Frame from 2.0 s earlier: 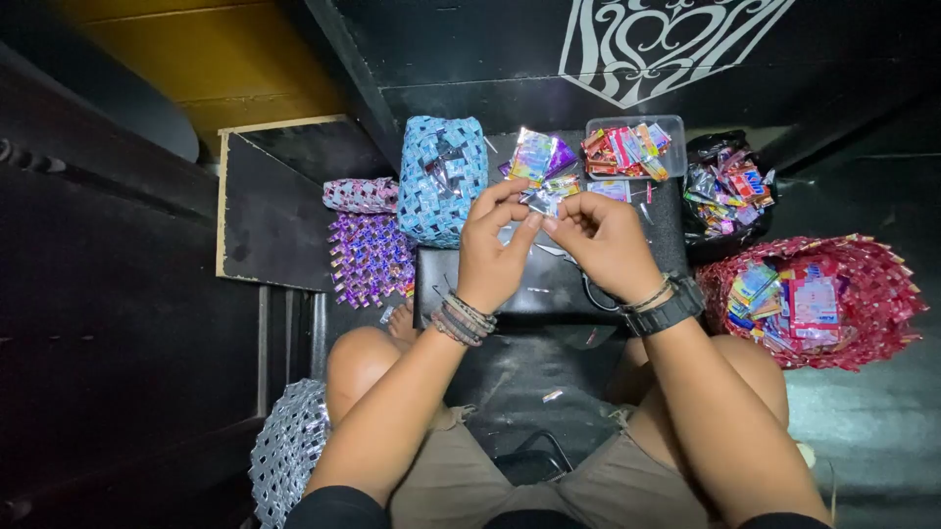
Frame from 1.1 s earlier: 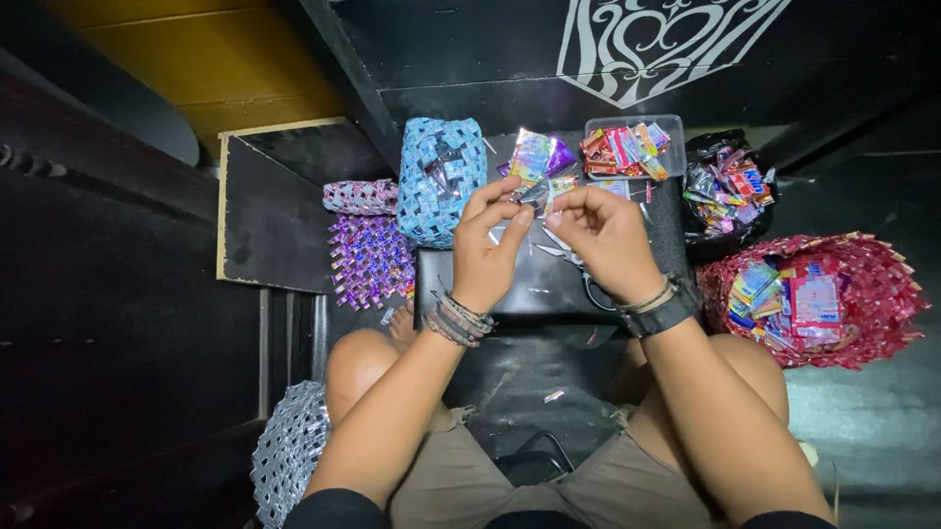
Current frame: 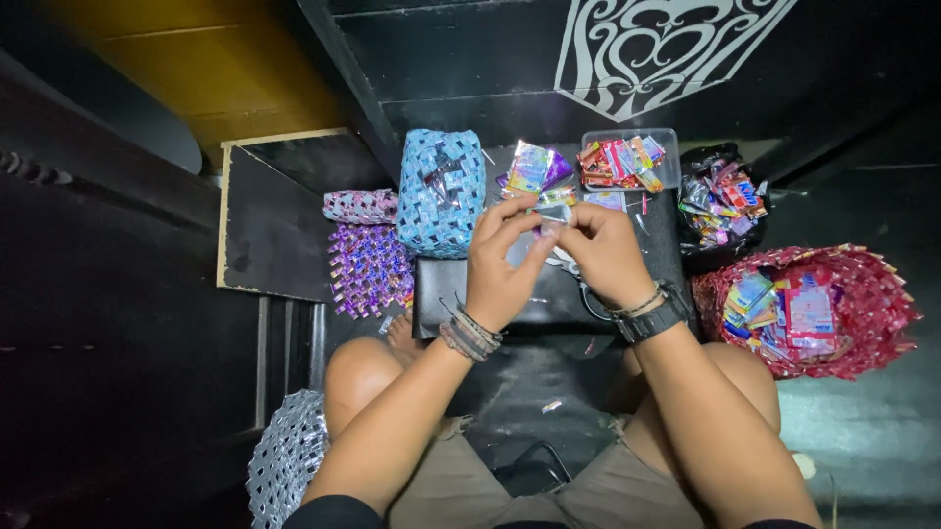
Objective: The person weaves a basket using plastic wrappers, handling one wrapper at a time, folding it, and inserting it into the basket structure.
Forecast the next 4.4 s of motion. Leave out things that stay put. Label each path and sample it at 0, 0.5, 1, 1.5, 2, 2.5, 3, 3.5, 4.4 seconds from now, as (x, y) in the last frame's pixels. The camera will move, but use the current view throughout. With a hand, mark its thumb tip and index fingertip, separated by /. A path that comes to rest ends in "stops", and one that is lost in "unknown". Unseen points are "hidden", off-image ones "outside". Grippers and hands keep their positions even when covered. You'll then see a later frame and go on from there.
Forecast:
silver foil wrapper: (551, 217) (554, 220) (540, 216) (543, 216) (555, 224) (538, 221) (531, 216) (531, 214) (509, 230)
left hand: (553, 233)/(543, 226) (550, 238)/(544, 244) (528, 222)/(528, 229) (549, 232)/(540, 240) (554, 238)/(547, 248) (534, 226)/(530, 243) (528, 220)/(530, 229) (510, 216)/(513, 223) (498, 208)/(500, 205)
right hand: (552, 229)/(559, 243) (574, 235)/(563, 231) (560, 218)/(555, 222) (568, 207)/(562, 224) (575, 229)/(565, 231) (560, 234)/(556, 234) (537, 231)/(547, 230) (565, 205)/(554, 220) (526, 249)/(521, 245)

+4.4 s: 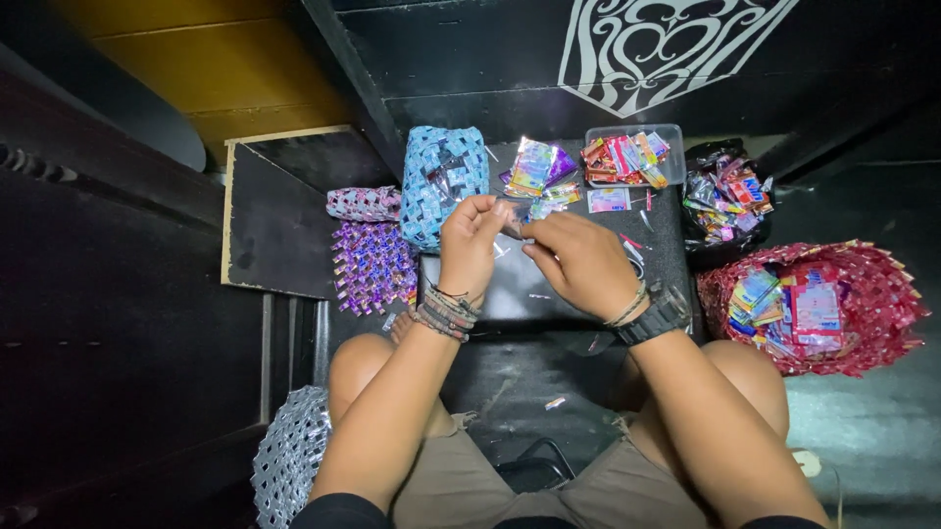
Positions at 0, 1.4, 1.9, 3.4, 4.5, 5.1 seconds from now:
silver foil wrapper: (513, 226) (528, 213) (533, 221) (533, 231) (547, 228) (560, 230)
left hand: (502, 204)/(504, 201) (518, 215)/(507, 193) (518, 217)/(508, 194) (526, 213)/(529, 210) (542, 223)/(546, 216) (544, 234)/(546, 226)
right hand: (530, 245)/(525, 241) (557, 233)/(547, 221) (567, 230)/(553, 232) (546, 249)/(543, 240) (552, 231)/(558, 210) (546, 228)/(542, 204)

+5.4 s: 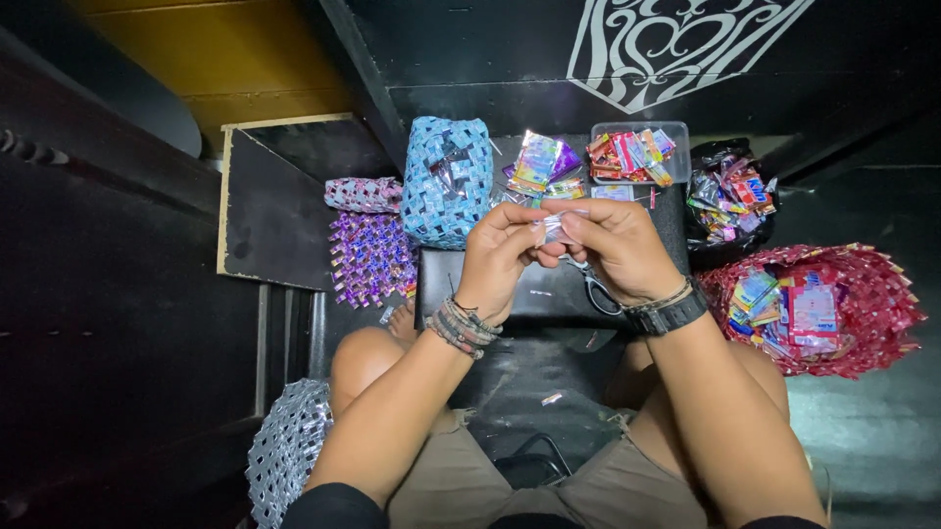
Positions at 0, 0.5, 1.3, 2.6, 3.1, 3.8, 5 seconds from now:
left hand: (539, 225)/(544, 217) (528, 224)/(542, 208) (538, 216)/(544, 217) (532, 204)/(537, 225) (552, 213)/(551, 219) (540, 203)/(544, 220) (546, 209)/(545, 211)
right hand: (564, 219)/(551, 201) (576, 228)/(561, 215) (593, 200)/(561, 199) (562, 206)/(563, 214) (560, 206)/(560, 210) (575, 195)/(569, 205) (561, 203)/(561, 217)

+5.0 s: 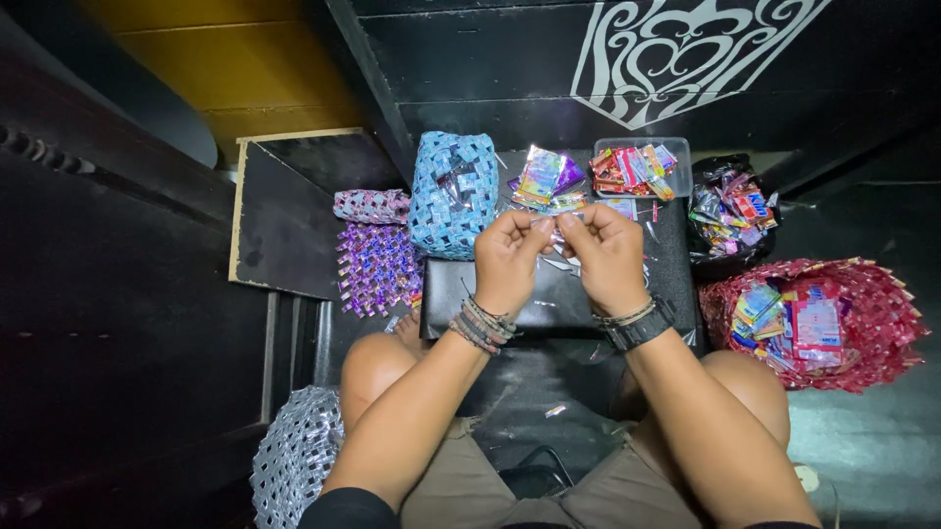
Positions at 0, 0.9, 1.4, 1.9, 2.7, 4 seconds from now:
left hand: (548, 220)/(548, 222) (532, 218)/(534, 214) (558, 236)/(560, 214) (550, 234)/(557, 222) (522, 220)/(550, 227) (541, 219)/(546, 229)
right hand: (563, 214)/(562, 229) (575, 232)/(581, 201) (583, 215)/(589, 190) (583, 219)/(580, 208) (566, 254)/(564, 251) (573, 229)/(606, 202)

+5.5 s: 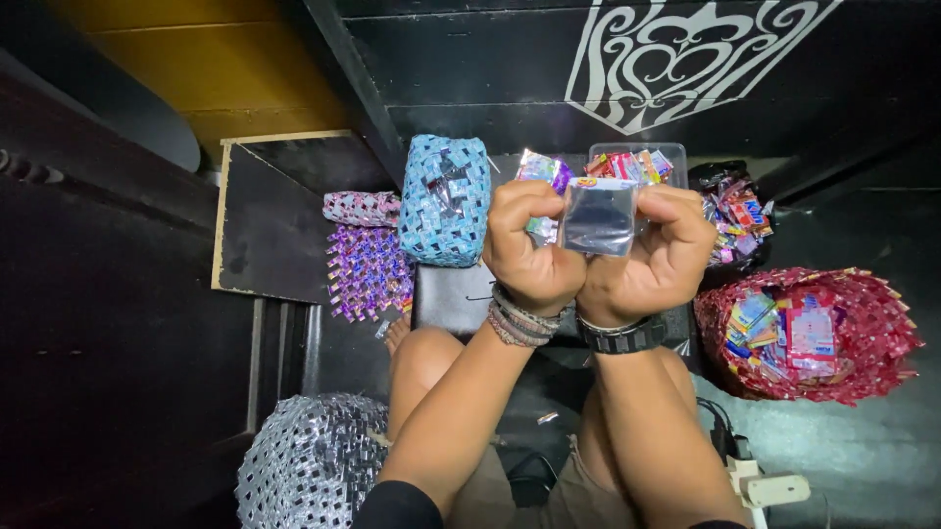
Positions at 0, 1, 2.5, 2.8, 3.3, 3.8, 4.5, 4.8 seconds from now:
silver foil wrapper: (598, 217) (595, 303) (560, 323) (564, 323) (569, 282) (565, 254) (559, 248) (561, 231)
left hand: (563, 186)/(562, 203) (580, 268)/(588, 281) (550, 327)/(529, 334) (554, 327)/(539, 334) (557, 279)/(554, 272) (553, 254)/(552, 256) (542, 244)/(545, 252) (550, 245)/(535, 216)
right hand: (623, 203)/(640, 199) (605, 285)/(616, 284) (578, 327)/(576, 335) (573, 322)/(585, 336) (586, 285)/(593, 281) (567, 254)/(569, 249) (586, 245)/(573, 240) (589, 241)/(585, 228)

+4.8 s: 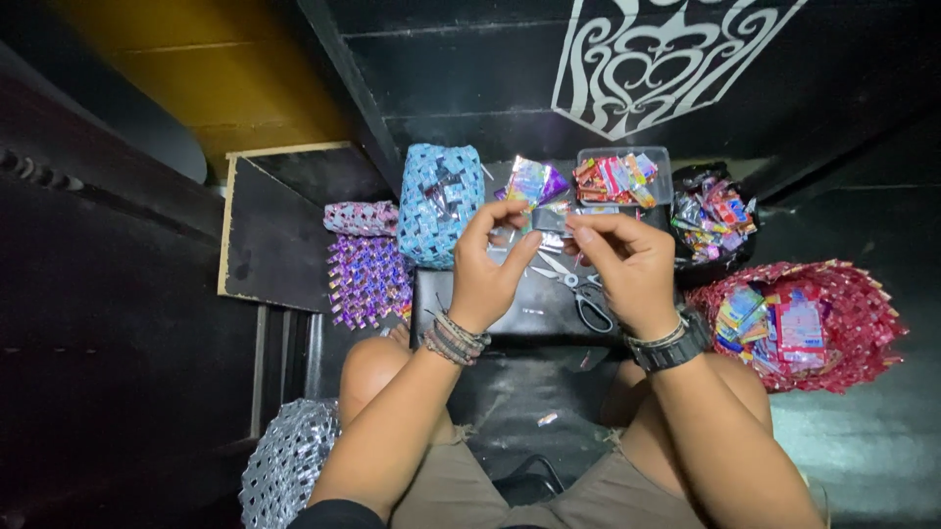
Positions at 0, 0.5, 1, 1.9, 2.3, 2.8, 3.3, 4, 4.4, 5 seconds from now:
silver foil wrapper: (548, 220) (543, 239) (553, 239) (556, 245) (560, 259) (559, 264) (560, 265) (564, 254) stops
left hand: (538, 232)/(524, 207) (555, 241)/(547, 234) (542, 239)/(543, 235) (537, 243)/(545, 234) (541, 256)/(548, 250) (535, 267)/(543, 259) (551, 252)/(554, 282) (547, 252)/(549, 281) (546, 258)/(544, 285) (559, 247)/(560, 260)
right hand: (575, 229)/(570, 218) (562, 244)/(576, 223) (571, 235)/(570, 219) (576, 241)/(563, 227) (588, 250)/(573, 244) (590, 260)/(576, 263) (584, 262)/(570, 273) (595, 233)/(567, 237) (567, 245)/(573, 263) (564, 236)/(568, 245)

